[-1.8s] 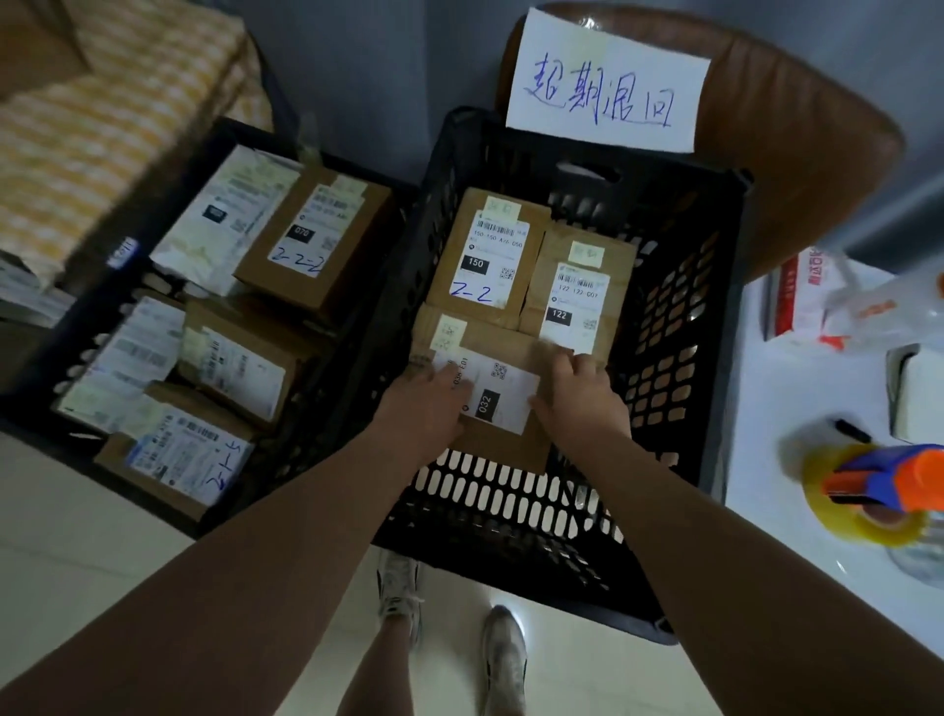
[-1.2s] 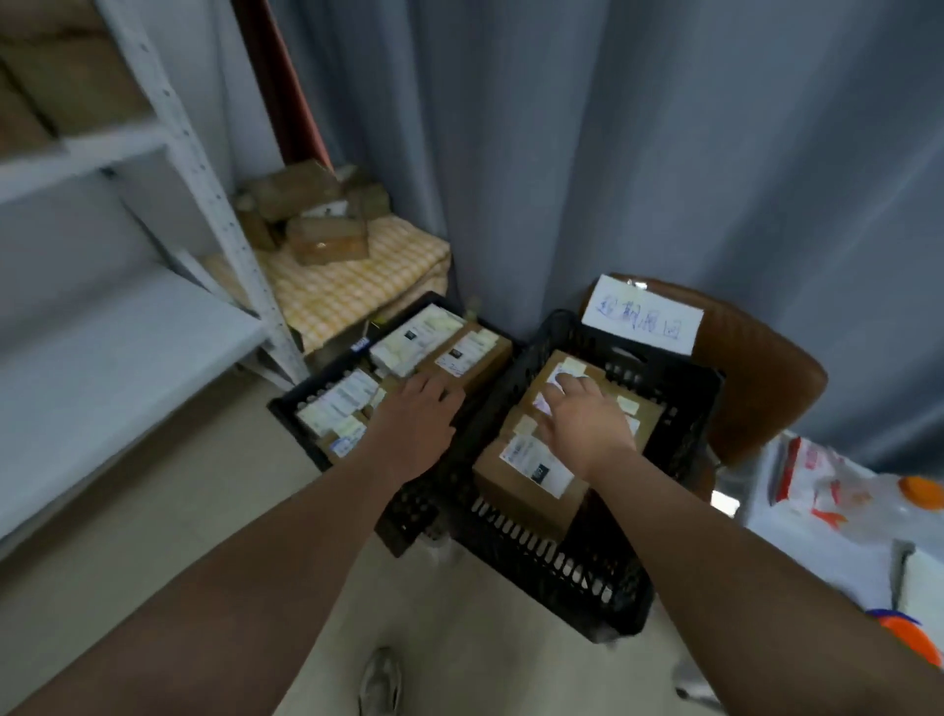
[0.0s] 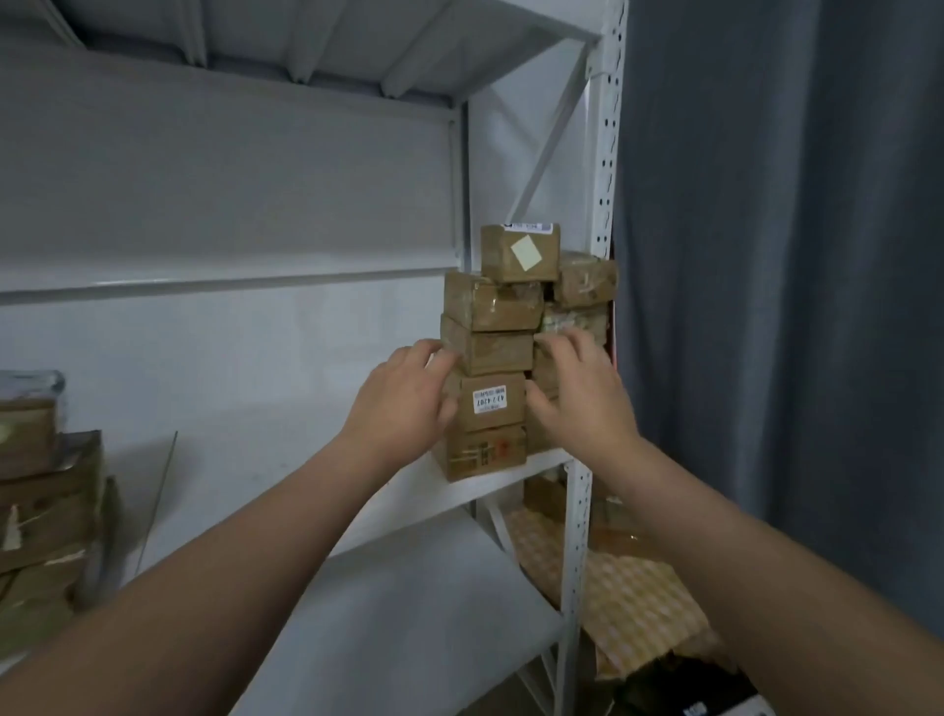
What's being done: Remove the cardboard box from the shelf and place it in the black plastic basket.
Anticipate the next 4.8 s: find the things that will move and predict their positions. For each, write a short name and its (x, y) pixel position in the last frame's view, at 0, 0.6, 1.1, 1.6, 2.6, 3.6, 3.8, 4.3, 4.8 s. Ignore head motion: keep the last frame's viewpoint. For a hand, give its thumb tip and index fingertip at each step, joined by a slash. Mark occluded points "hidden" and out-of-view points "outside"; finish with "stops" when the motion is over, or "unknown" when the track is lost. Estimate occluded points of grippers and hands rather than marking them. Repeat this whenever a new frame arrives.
small cardboard box with diamond sticker: (521, 252) (525, 251) (514, 213) (469, 220) (182, 524) (153, 533) stops
cardboard box with 15H label: (494, 301) (494, 301) (494, 301) (494, 301) (494, 301) (494, 301) (494, 301) (496, 298) (495, 266)
left hand: (455, 384)/(457, 341) (522, 241)/(506, 207) (487, 235)/(479, 211) (436, 238)/(434, 215) (101, 543)/(104, 534) (359, 407)/(362, 392) (434, 361)/(431, 329) (500, 311)/(484, 273) (481, 319)/(476, 288)
right hand: (527, 379)/(537, 333) (530, 237)/(539, 212) (528, 246)/(547, 209) (490, 247)/(502, 214) (163, 537)/(175, 498) (399, 393)/(398, 373) (479, 350)/(482, 323) (512, 319)/(529, 280) (506, 295)/(531, 276)

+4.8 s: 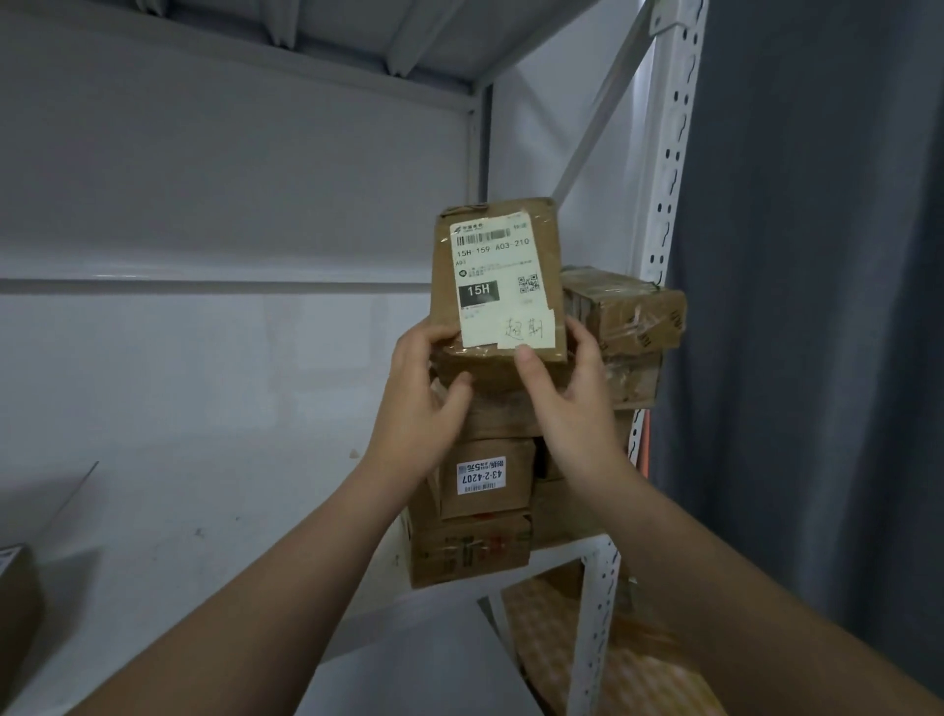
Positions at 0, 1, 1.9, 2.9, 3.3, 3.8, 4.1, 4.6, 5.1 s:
cardboard box with 15H label: (499, 288) (352, 451) hidden hidden hidden outside outside outside hidden
left hand: (469, 368)/(462, 322) (242, 508)/(244, 469) outside unknown
right hand: (507, 338)/(552, 308) (399, 552)/(430, 533) unknown

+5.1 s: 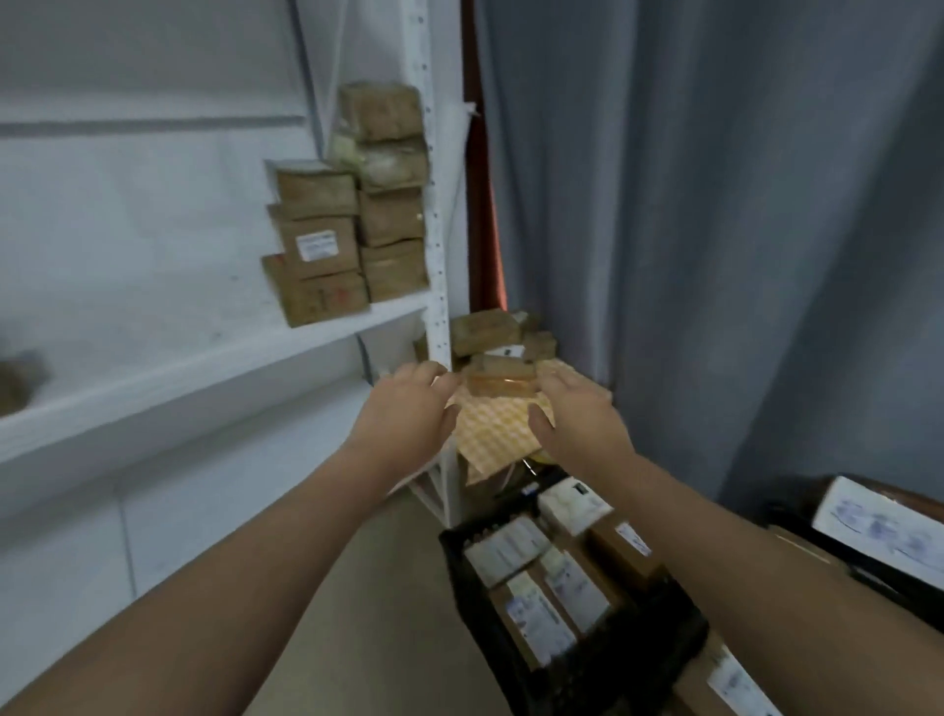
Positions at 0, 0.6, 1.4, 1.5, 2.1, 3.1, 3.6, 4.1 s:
cardboard box marked 4-1-63 in red: (313, 188) (313, 188) (296, 155) (280, 152) (135, 200) (49, 343) stops
left hand: (458, 399)/(462, 373) (246, 262)/(241, 224) (275, 190)/(269, 165) (265, 200)/(258, 177) (103, 256)/(78, 239) outside (24, 367)/(9, 355) (222, 300)/(215, 282)
right hand: (531, 399)/(529, 384) (321, 253)/(322, 231) (299, 182)/(332, 152) (293, 166)/(314, 156) (185, 229)/(188, 217) (77, 349)/(77, 332) (68, 333)/(71, 305) (269, 257)/(276, 246)

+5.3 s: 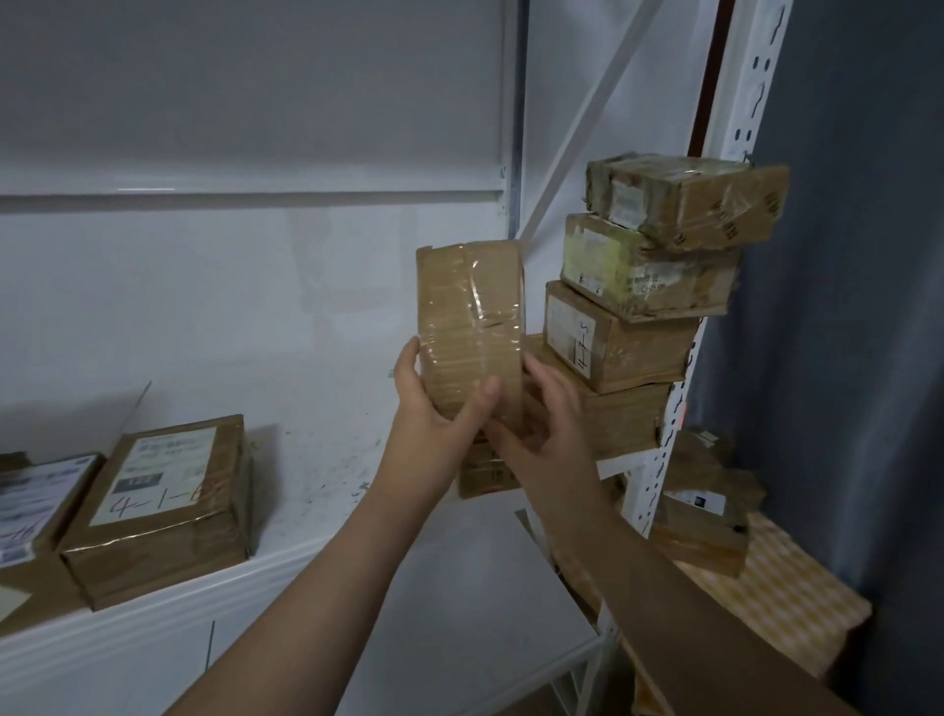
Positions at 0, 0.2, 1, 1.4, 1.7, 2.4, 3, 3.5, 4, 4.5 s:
cardboard box with white label, blue writing and yellow note: (470, 334) (445, 344) (428, 351) (404, 363) (402, 413) outside hidden hidden outside hidden
left hand: (499, 380)/(433, 334) (502, 401)/(391, 333) (378, 406)/(371, 361) (340, 424)/(333, 377) (304, 480)/(307, 424) outside unknown
right hand: (482, 416)/(518, 348) (472, 425)/(466, 367) (485, 451)/(498, 372) (447, 473)/(471, 385) (430, 544)/(469, 445) outside unknown

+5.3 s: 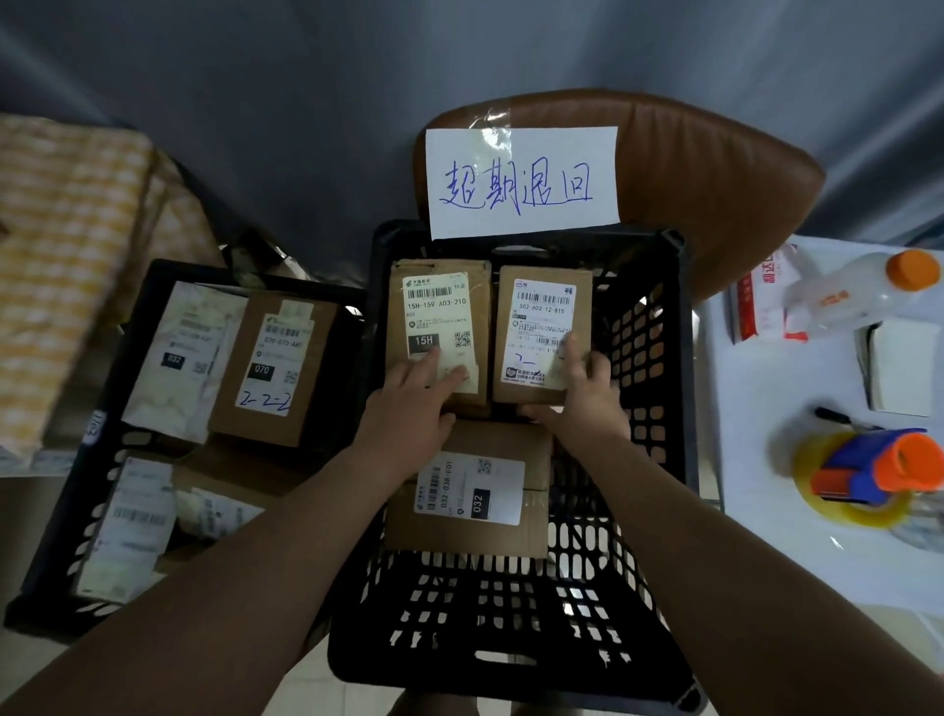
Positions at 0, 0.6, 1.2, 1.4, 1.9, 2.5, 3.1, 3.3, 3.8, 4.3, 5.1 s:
left hand: (453, 410)/(461, 357) (426, 465)/(417, 400) unknown
right hand: (528, 406)/(575, 328) (546, 434)/(546, 357) unknown

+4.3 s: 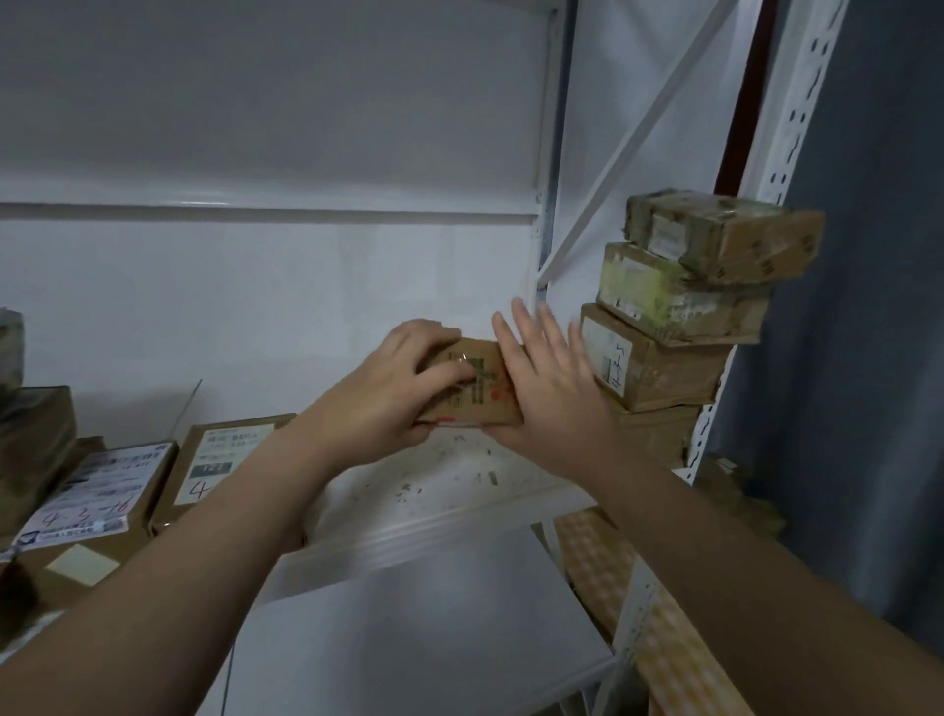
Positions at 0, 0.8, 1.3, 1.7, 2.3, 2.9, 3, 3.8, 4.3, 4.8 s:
cardboard box with red printing: (469, 382) (477, 355) (471, 394) (530, 544) outside hidden hidden hidden hidden hidden
left hand: (431, 419)/(464, 361) (419, 396)/(371, 350) (411, 433)/(364, 390) (465, 564)/(421, 511) outside unknown
right hand: (476, 422)/(498, 315) (540, 382)/(554, 342) (498, 443)/(573, 384) (536, 626)/(680, 576) outside unknown

